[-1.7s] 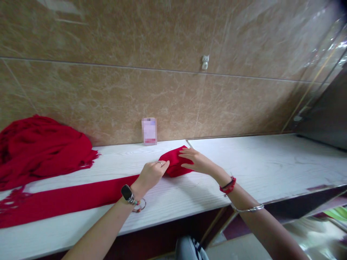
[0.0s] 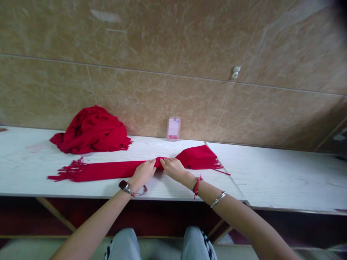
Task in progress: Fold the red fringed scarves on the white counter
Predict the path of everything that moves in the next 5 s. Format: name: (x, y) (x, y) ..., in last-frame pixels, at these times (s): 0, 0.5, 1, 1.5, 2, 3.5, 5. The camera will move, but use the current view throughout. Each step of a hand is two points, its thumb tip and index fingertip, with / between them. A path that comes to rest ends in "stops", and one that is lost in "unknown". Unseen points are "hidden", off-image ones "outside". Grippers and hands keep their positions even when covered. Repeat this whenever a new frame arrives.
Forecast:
long red fringed scarf: (157, 163) (156, 164) (181, 144) (196, 158) (198, 157) (198, 158) (201, 159)
left hand: (155, 166)/(157, 162) (150, 167)/(154, 162) (184, 151)/(176, 138) (189, 157)/(197, 148) (194, 157)/(200, 151) (194, 160)/(200, 154) (200, 156)/(200, 149)
right hand: (165, 165)/(162, 162) (162, 163)/(160, 160) (190, 133)/(179, 130) (214, 153)/(203, 146) (218, 157)/(209, 149) (207, 146)/(204, 143) (203, 149)/(199, 144)

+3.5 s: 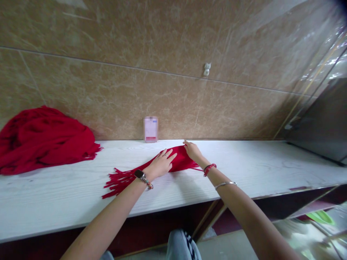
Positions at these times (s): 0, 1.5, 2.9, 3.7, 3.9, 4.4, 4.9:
long red fringed scarf: (176, 160) (178, 161) (174, 163) (174, 160) (164, 159) (164, 159) (160, 161)
left hand: (171, 163)/(177, 156) (177, 158)/(178, 151) (170, 158)/(173, 151) (171, 157)/(172, 149) (162, 156)/(161, 147) (131, 175)/(136, 167) (131, 171)/(135, 170)
right hand: (185, 146)/(182, 143) (181, 150)/(177, 145) (176, 152)/(172, 148) (179, 151)/(176, 146) (175, 149)/(171, 142) (150, 176)/(140, 173) (144, 179)/(135, 179)

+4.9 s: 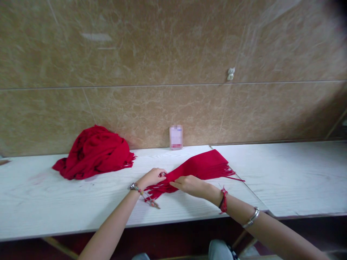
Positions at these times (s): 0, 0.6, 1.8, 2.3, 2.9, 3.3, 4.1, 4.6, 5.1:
left hand: (165, 177)/(168, 176) (165, 174)/(166, 174) (165, 173)/(168, 175) (171, 174)/(169, 175) (167, 193)/(171, 187) (152, 193)/(156, 192) (151, 192)/(152, 192) (164, 190)/(165, 190) (161, 188)/(165, 184)
right hand: (180, 185)/(171, 185) (178, 181)/(170, 180) (178, 181)/(178, 182) (173, 185)/(174, 185) (180, 182)/(171, 180) (178, 185)/(173, 177) (179, 186)/(172, 179) stops

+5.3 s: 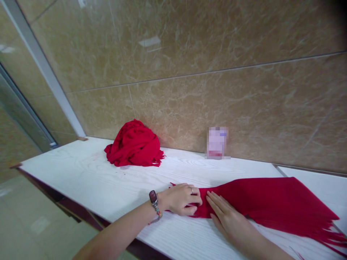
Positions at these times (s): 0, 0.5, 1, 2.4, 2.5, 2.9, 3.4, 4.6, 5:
long red fringed scarf: (252, 199) (251, 200) (253, 200) (255, 201) (255, 201) (254, 200) (253, 200) (243, 196) (242, 194)
left hand: (197, 212)/(199, 209) (185, 206)/(190, 202) (171, 196)/(175, 195) (182, 212)/(189, 208) (190, 219)/(199, 215) (184, 216)/(190, 212) (174, 192)/(179, 191) (202, 190)/(199, 188) (201, 188)/(200, 187)
right hand: (211, 214)/(204, 198) (211, 214)/(204, 199) (213, 214)/(204, 198) (213, 213)/(205, 198) (213, 213)/(205, 198) (213, 213)/(205, 198) (212, 213)/(205, 198) (214, 211)/(206, 209) (207, 205)/(205, 204)

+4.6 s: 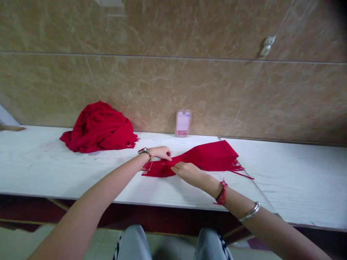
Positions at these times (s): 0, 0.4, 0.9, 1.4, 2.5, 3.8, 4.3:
long red fringed scarf: (197, 157) (197, 157) (194, 149) (217, 153) (217, 154) (212, 156) (210, 159)
left hand: (171, 161)/(169, 160) (171, 159)/(169, 159) (183, 132)/(186, 132) (213, 144)/(214, 134) (200, 158)/(211, 147) (202, 157)/(207, 153) (209, 156)/(207, 147)
right hand: (179, 171)/(173, 171) (175, 168)/(173, 168) (194, 143)/(191, 139) (234, 144)/(232, 141) (244, 144)/(246, 135) (216, 159)/(212, 150) (212, 155)/(209, 149)

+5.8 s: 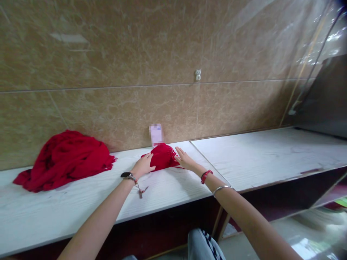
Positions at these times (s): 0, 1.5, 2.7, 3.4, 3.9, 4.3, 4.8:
long red fringed scarf: (162, 157) (155, 158) (148, 162) (137, 168) (132, 172) (129, 173) (134, 173)
left hand: (154, 166)/(155, 154) (146, 164)/(145, 150) (132, 170)/(137, 159) (103, 178)/(110, 168) (93, 184)/(103, 169) (158, 168)/(159, 160) (160, 171)/(159, 163)
right hand: (174, 157)/(174, 148) (175, 169)/(168, 165) (172, 170)/(166, 165) (181, 170)/(173, 166) (186, 168)/(179, 164) (167, 168)/(162, 162) (182, 162)/(178, 158)

